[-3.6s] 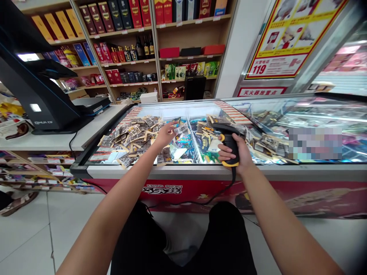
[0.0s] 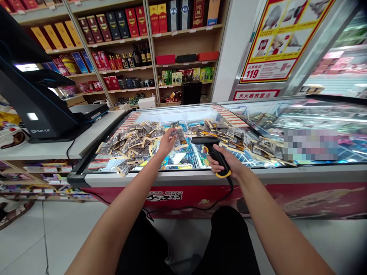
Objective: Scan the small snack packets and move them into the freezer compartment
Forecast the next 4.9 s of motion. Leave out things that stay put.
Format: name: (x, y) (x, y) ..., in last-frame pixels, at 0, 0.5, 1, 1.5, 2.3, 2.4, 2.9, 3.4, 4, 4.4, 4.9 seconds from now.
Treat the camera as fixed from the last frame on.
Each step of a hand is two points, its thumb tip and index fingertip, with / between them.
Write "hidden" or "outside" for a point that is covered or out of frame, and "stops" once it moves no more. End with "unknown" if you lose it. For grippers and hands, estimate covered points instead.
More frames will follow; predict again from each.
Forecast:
black and yellow barcode scanner: (214, 150) (216, 148) (215, 149) (216, 148) (201, 148) (198, 147) (200, 145) (203, 146) (244, 142) (245, 142) (241, 143)
small brown snack packet: (179, 137) (180, 140) (182, 139) (182, 139) (178, 138) (177, 138) (178, 138) (179, 138) (179, 132) (195, 127) hidden
left hand: (179, 136)/(177, 130) (180, 140)/(178, 130) (183, 142)/(181, 132) (182, 142)/(180, 132) (183, 143)/(181, 130) (184, 143)/(182, 131) (183, 142)/(181, 131) (182, 142)/(180, 131) (177, 131)/(173, 128) (195, 128)/(196, 123) (176, 134)/(176, 128)
right hand: (212, 145)/(209, 155) (215, 144)/(209, 152) (216, 144)/(211, 154) (217, 144)/(211, 153) (199, 143)/(196, 151) (196, 142)/(194, 150) (197, 140)/(194, 148) (199, 139)/(196, 148) (246, 133)/(235, 141) (249, 136)/(237, 141) (246, 137)/(234, 142)

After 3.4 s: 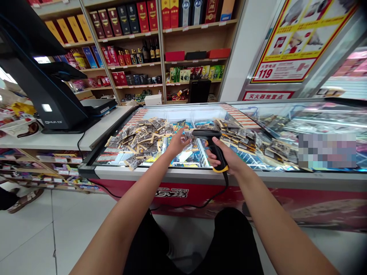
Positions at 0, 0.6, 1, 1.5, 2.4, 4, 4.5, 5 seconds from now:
black and yellow barcode scanner: (214, 144) (258, 143) (259, 143) (254, 144) (254, 145) (238, 149) (254, 145) (256, 145)
small brown snack packet: (187, 136) (187, 130) (204, 125) hidden hidden hidden hidden hidden
small brown snack packet: hidden hidden hidden hidden hidden (188, 132) (203, 136) (212, 155)
left hand: (191, 140)/(188, 129) (186, 128)/(181, 126) (204, 126)/(205, 121) (185, 131)/(184, 126) (162, 131)/(154, 115) (188, 127)/(185, 125) (204, 136)/(198, 134) (205, 163)/(217, 159)
right hand: (211, 137)/(207, 147) (261, 134)/(248, 141) (263, 137)/(249, 142) (260, 138)/(247, 142) (259, 140)/(246, 143) (239, 142)/(232, 151) (257, 138)/(245, 143) (260, 138)/(249, 143)

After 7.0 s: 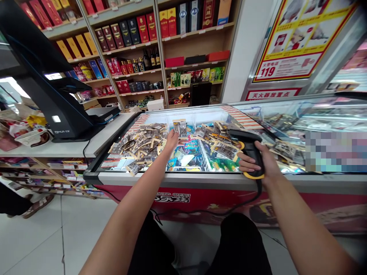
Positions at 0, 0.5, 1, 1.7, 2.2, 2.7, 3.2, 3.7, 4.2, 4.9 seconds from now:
black and yellow barcode scanner: (250, 148) (211, 149) (214, 150) (270, 146) (260, 145) (259, 146) (257, 146) (246, 146) (217, 149) (215, 150)
small brown snack packet: (180, 128) (179, 132) (186, 134) (198, 140) (212, 145) (226, 152) (215, 144) (215, 144) hidden hidden
right hand: (250, 141)/(241, 149) (209, 142)/(208, 152) (211, 143)/(209, 151) (274, 139)/(261, 143) (266, 141)/(255, 143) (264, 140)/(253, 143) (260, 139)/(249, 145) (246, 140)/(238, 146) (213, 142)/(212, 152) (212, 144)/(209, 152)

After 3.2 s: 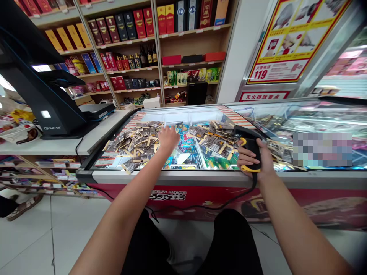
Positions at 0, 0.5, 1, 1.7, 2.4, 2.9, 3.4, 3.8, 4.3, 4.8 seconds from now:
black and yellow barcode scanner: (250, 145) (241, 145) (213, 147) (211, 149) (210, 149) (223, 145) (227, 143) (223, 143) (221, 144) (210, 149)
small brown snack packet: hidden (172, 126) (176, 131) (177, 131) (178, 130) (178, 129) (199, 131) hidden hidden hidden
left hand: (177, 135)/(174, 132) (171, 129)/(171, 129) (175, 134)/(173, 129) (176, 134)/(172, 129) (175, 134)/(173, 129) (178, 132)/(175, 127) (198, 133)/(196, 128) (164, 134)/(162, 132) (176, 136)/(174, 129) (174, 133)/(175, 131)
right hand: (253, 138)/(243, 144) (241, 139)/(233, 145) (209, 141)/(208, 150) (208, 142)/(205, 150) (207, 143)/(204, 151) (224, 138)/(217, 143) (229, 138)/(222, 142) (225, 138)/(218, 142) (222, 139)/(216, 143) (209, 142)/(209, 154)

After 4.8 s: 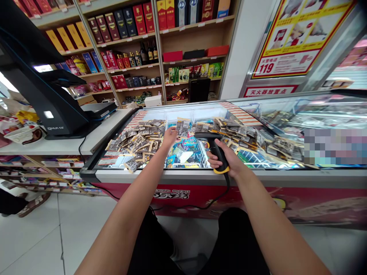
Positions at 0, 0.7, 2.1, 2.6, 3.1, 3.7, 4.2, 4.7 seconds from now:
black and yellow barcode scanner: (214, 147) (214, 148) (229, 142) (228, 143) (223, 144) (215, 148) (214, 149) (231, 141)
small brown snack packet: hidden hidden hidden (134, 135) (166, 121) (173, 128) (174, 130) (182, 135)
left hand: (176, 131)/(178, 129) (178, 132)/(179, 130) (150, 140)/(140, 135) (138, 141)/(136, 140) (162, 129)/(158, 124) (177, 133)/(171, 135) (177, 134)/(173, 134) (180, 135)/(177, 136)
right hand: (213, 140)/(213, 152) (213, 140)/(211, 150) (230, 136)/(223, 140) (229, 138)/(222, 139) (223, 138)/(216, 144) (214, 141)/(214, 155) (214, 142)/(215, 157) (234, 136)/(225, 141)

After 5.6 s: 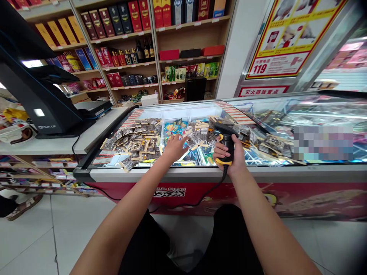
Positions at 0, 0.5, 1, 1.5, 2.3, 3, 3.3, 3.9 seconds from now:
black and yellow barcode scanner: (227, 140) (227, 139) (225, 140) (225, 140) (207, 149) (205, 151) (207, 150) (224, 141)
small brown snack packet: hidden hidden hidden (137, 130) (174, 140) (170, 138) (170, 138) (186, 132)
left hand: (188, 147)/(189, 140) (190, 153)/(189, 142) (149, 148)/(142, 144) (137, 135)/(141, 126) (174, 135)/(174, 132) (170, 130)/(168, 132) (170, 130)/(169, 130) (184, 126)/(180, 130)
right hand: (231, 134)/(223, 139) (231, 133)/(224, 139) (228, 133)/(220, 139) (227, 133)/(219, 140) (205, 141)/(202, 150) (200, 144)/(201, 153) (204, 142)/(202, 151) (226, 134)/(218, 140)

